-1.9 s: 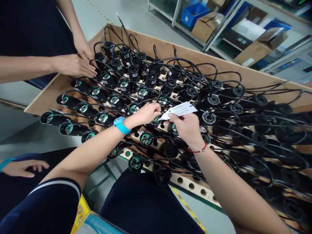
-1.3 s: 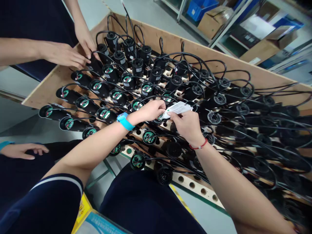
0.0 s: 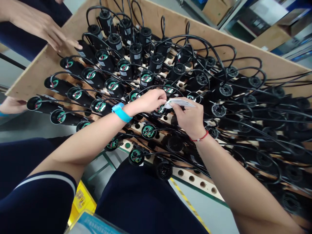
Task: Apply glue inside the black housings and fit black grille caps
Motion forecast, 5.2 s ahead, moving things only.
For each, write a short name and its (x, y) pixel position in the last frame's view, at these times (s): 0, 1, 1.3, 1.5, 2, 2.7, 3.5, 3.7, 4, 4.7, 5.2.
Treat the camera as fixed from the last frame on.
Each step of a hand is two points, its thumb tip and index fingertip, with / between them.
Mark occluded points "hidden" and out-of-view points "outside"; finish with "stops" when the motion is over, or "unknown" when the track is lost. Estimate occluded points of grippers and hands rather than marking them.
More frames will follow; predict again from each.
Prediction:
white glue tube: (179, 103) (184, 102) (191, 98) (193, 97) (181, 104) (179, 107) (198, 99) (194, 102) (178, 105) (172, 105) (170, 109)
right hand: (172, 103)/(168, 102) (176, 103)/(172, 102) (180, 101)/(178, 104) (179, 100)/(179, 100) (173, 106)/(167, 104) (172, 106)/(167, 104) (184, 101)/(184, 101) (179, 104)/(178, 104) (169, 107)/(166, 108) (164, 106)/(159, 105) (164, 109)/(159, 106)

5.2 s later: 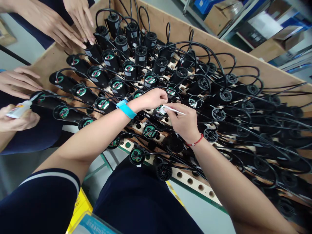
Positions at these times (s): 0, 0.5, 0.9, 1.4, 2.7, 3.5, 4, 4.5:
white glue tube: (173, 110) (176, 108) (183, 104) (193, 100) (212, 136) (201, 135) (173, 134) (169, 135)
left hand: (165, 103)/(165, 105) (164, 102)/(165, 105) (164, 100)/(164, 103) (155, 101)/(155, 103) (165, 130)/(163, 128) (167, 128)/(167, 130) (166, 126)/(166, 129) (164, 126)/(165, 130)
right hand: (167, 110)/(162, 107) (169, 108)/(165, 105) (172, 105)/(170, 108) (182, 100)/(183, 101) (195, 134)/(198, 132) (181, 134)/(182, 131) (162, 134)/(159, 131) (160, 134)/(156, 130)

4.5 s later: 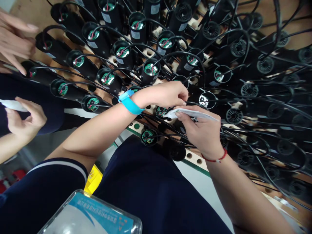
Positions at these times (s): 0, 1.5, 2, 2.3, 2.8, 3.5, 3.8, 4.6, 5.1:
white glue tube: (191, 114) (190, 119) (213, 104) (208, 106) (183, 114) (180, 117) (183, 120) (181, 127) (182, 133)
right hand: (178, 114)/(174, 109) (182, 116)/(176, 110) (193, 105)/(192, 113) (187, 108)/(185, 114) (172, 113)/(168, 109) (171, 116)/(164, 110) (172, 118)/(166, 112) (171, 121)/(162, 116) (169, 129)/(164, 120)

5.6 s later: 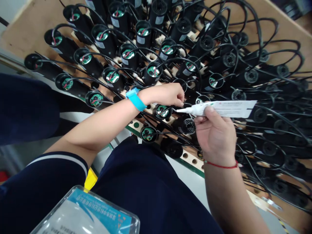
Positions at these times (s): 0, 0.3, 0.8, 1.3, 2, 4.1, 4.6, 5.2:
white glue tube: (222, 109) (269, 126) (303, 159) (304, 171) (241, 145) hidden hidden (107, 121)
left hand: (181, 105)/(180, 107) (184, 103)/(182, 105) (199, 124)/(197, 126) (167, 125)/(168, 124) (145, 144)/(147, 144) outside outside (47, 137)/(116, 137)
right hand: (206, 107)/(210, 107) (263, 121)/(264, 116) (298, 154)/(301, 150) (296, 165)/(294, 164) (231, 142)/(233, 136) unknown

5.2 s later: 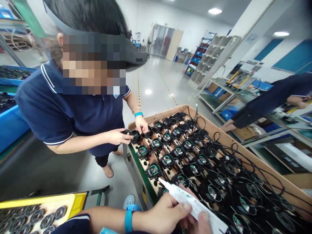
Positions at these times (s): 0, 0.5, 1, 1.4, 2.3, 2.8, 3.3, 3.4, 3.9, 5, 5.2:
white glue tube: (194, 205) (180, 156) (153, 133) (145, 132) (142, 132) (142, 132) (146, 132) (144, 132) (137, 133) (150, 136) (158, 138)
left hand: (193, 207)/(199, 222) (131, 140)/(132, 141) (134, 140)/(135, 129) (134, 140)/(135, 132) (133, 142)/(134, 133) (133, 142)/(134, 133) (133, 142)/(134, 133) (133, 142)/(134, 133) (133, 142)/(134, 133) (129, 139)/(132, 133) (121, 129)/(123, 135)
right hand: (199, 205)/(185, 187) (173, 150)/(170, 149) (149, 130)/(150, 132) (141, 131)/(141, 130) (139, 132)/(137, 131) (140, 133)/(137, 131) (141, 132)/(140, 131) (139, 132)/(138, 131) (134, 133)/(132, 129) (147, 133)/(148, 134) (156, 136)/(156, 136)

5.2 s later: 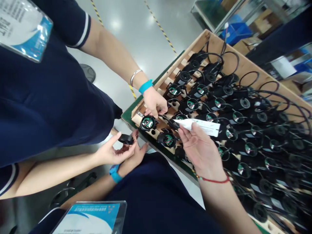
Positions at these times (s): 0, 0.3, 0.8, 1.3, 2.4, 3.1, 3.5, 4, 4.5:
white glue tube: (199, 127) (242, 160) (306, 210) outside outside outside outside outside outside
left hand: (126, 130)/(134, 137) (182, 153)/(176, 134) (304, 215)/(294, 192) outside outside outside outside outside outside
right hand: (193, 123)/(192, 123) (237, 156)/(234, 153) (302, 204)/(297, 201) outside outside outside outside outside outside

